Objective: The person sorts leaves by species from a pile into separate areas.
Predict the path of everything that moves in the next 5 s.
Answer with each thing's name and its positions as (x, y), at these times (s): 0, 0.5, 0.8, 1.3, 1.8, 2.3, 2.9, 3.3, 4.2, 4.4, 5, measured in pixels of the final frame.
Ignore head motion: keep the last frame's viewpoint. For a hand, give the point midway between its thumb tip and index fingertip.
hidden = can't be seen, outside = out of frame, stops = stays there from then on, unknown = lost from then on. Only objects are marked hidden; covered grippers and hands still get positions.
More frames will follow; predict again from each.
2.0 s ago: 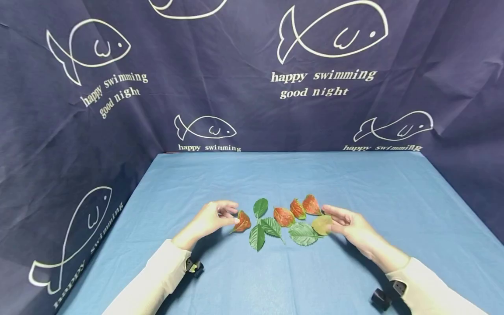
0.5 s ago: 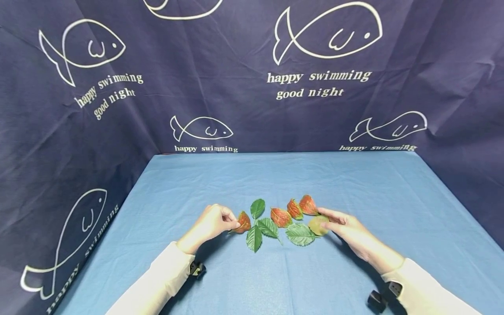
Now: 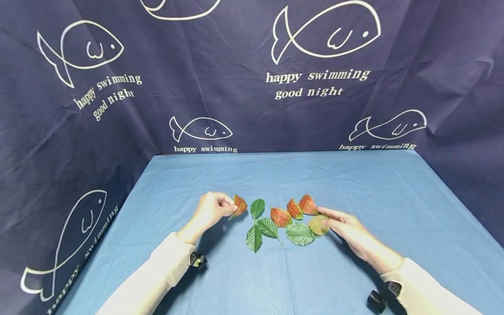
red-orange leaf: (239, 206) (243, 179) (243, 171) (248, 161) (257, 155) (271, 152) (276, 155) (278, 156) stops
left hand: (240, 209) (243, 182) (244, 172) (250, 163) (259, 157) (273, 154) (278, 157) (281, 159) (282, 158) (282, 158) (279, 155)

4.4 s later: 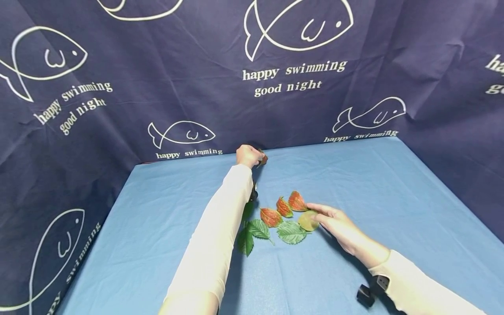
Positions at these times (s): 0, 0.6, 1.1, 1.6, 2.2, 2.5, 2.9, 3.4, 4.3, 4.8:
red-orange leaf: (284, 207) (284, 207) (284, 207) (284, 207) (284, 207) (284, 207) (284, 211) (284, 213) (277, 198) (272, 183)
left hand: (267, 156) (264, 154) (266, 157) (277, 172) (285, 184) (289, 195) (290, 205) (289, 208) (279, 192) (273, 178)

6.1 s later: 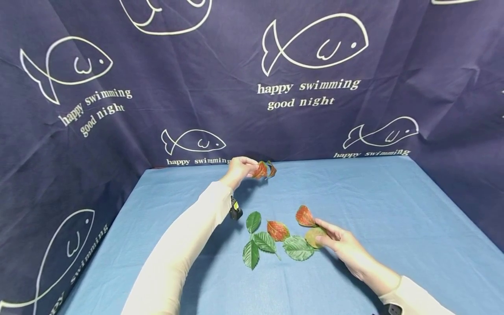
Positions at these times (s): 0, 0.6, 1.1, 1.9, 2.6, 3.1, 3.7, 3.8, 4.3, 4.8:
left hand: (263, 166) (259, 164) (259, 165) (259, 168) (259, 168) (257, 167) (256, 165) (256, 164) (267, 166) (293, 177)

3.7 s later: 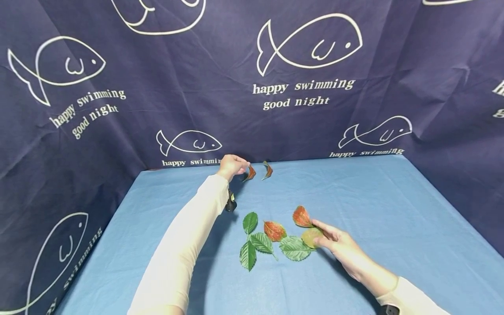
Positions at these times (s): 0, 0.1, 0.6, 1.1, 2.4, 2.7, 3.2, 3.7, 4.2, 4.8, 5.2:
red-orange leaf: (302, 217) (302, 217) (302, 217) (302, 217) (302, 217) (302, 217) (300, 219) (299, 210) (296, 198) (292, 191) (290, 190)
left hand: (252, 165) (253, 164) (263, 166) (289, 177) (313, 204) (312, 208) (305, 213) (302, 204) (298, 194) (294, 187) (293, 186)

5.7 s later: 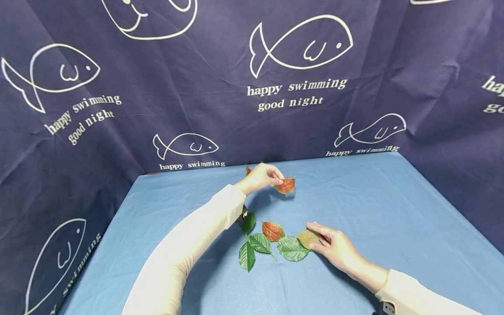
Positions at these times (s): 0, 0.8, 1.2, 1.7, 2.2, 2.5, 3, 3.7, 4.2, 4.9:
red-orange leaf: (286, 186) (281, 172) (280, 170) (281, 168) (283, 168) (282, 170) stops
left hand: (288, 182) (283, 170) (282, 169) (284, 167) (285, 168) (285, 169) (284, 169) (277, 166) (278, 174) (283, 200)

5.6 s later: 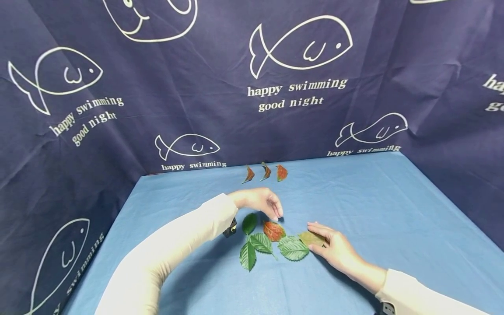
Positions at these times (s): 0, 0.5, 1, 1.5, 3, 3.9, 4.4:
red-orange leaf: (274, 231) (274, 231) (274, 231) (274, 221) (285, 191) (296, 176) (297, 172)
left hand: (283, 219) (278, 224) (278, 225) (276, 214) (288, 188) (299, 174) (299, 168)

